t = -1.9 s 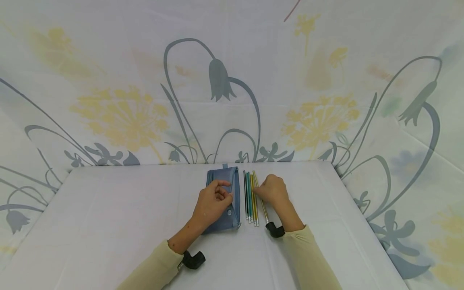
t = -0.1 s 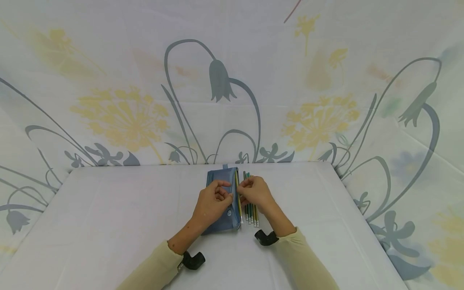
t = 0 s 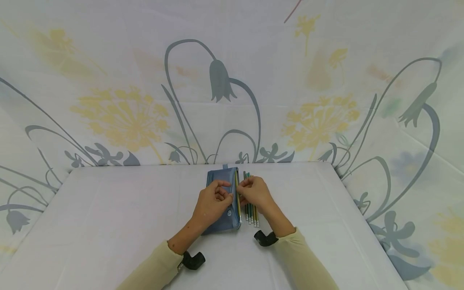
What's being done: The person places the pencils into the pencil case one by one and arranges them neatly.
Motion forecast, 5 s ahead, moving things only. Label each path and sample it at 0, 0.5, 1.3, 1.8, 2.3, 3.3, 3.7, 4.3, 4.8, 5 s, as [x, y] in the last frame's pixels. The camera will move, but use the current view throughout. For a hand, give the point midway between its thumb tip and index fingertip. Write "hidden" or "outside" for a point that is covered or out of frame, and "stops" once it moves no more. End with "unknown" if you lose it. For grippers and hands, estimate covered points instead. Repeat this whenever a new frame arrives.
yellow pencil: [256, 201] [256, 201] [256, 201] [256, 201] [256, 201] [261, 200] [258, 199] [251, 196] [241, 198] [239, 198]
right hand: [240, 188] [239, 187] [249, 184] [255, 185] [259, 189] [261, 191] [258, 193] [251, 191] [243, 189] [241, 190]

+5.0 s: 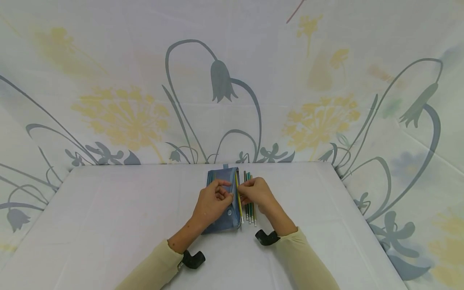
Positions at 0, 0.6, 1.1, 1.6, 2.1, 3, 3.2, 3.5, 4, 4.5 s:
yellow pencil: [254, 201] [254, 201] [254, 201] [254, 201] [254, 201] [256, 200] [257, 200] [258, 200] [254, 199] [245, 197]
right hand: [241, 189] [240, 188] [242, 185] [249, 184] [255, 187] [258, 194] [259, 193] [259, 192] [254, 194] [246, 193]

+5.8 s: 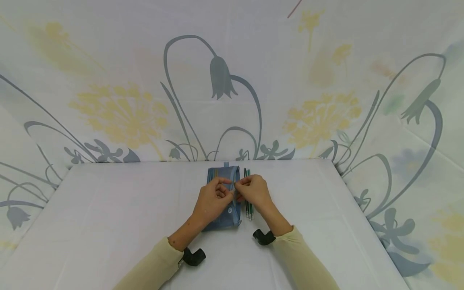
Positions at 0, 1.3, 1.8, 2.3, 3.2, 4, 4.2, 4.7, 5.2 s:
green pencil: [251, 195] [251, 195] [254, 195] [256, 196] [251, 195] [239, 196] [238, 195] [237, 195] hidden
right hand: [239, 185] [254, 190] [257, 189] [257, 190] [252, 194] [240, 191] [240, 190] [238, 190] [243, 187]

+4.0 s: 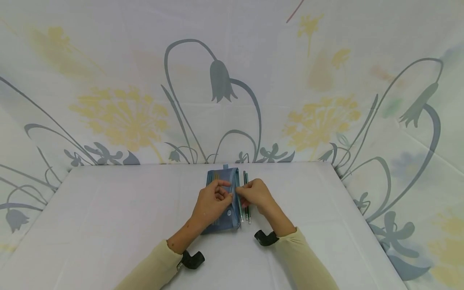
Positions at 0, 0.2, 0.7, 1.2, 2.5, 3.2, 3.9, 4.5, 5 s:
right hand: [240, 193] [240, 193] [238, 193] [243, 189] [253, 191] [254, 193] [251, 195] [245, 194] [242, 191]

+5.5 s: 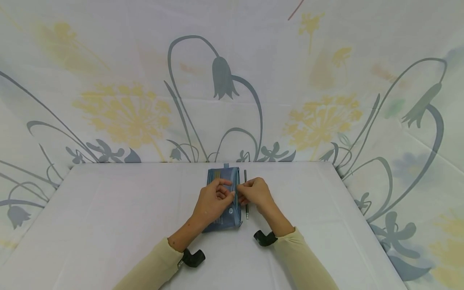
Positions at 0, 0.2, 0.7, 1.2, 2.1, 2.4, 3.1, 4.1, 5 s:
right hand: [240, 189] [240, 188] [246, 186] [248, 191] [251, 196] [250, 196] [248, 198] [240, 195] [251, 188]

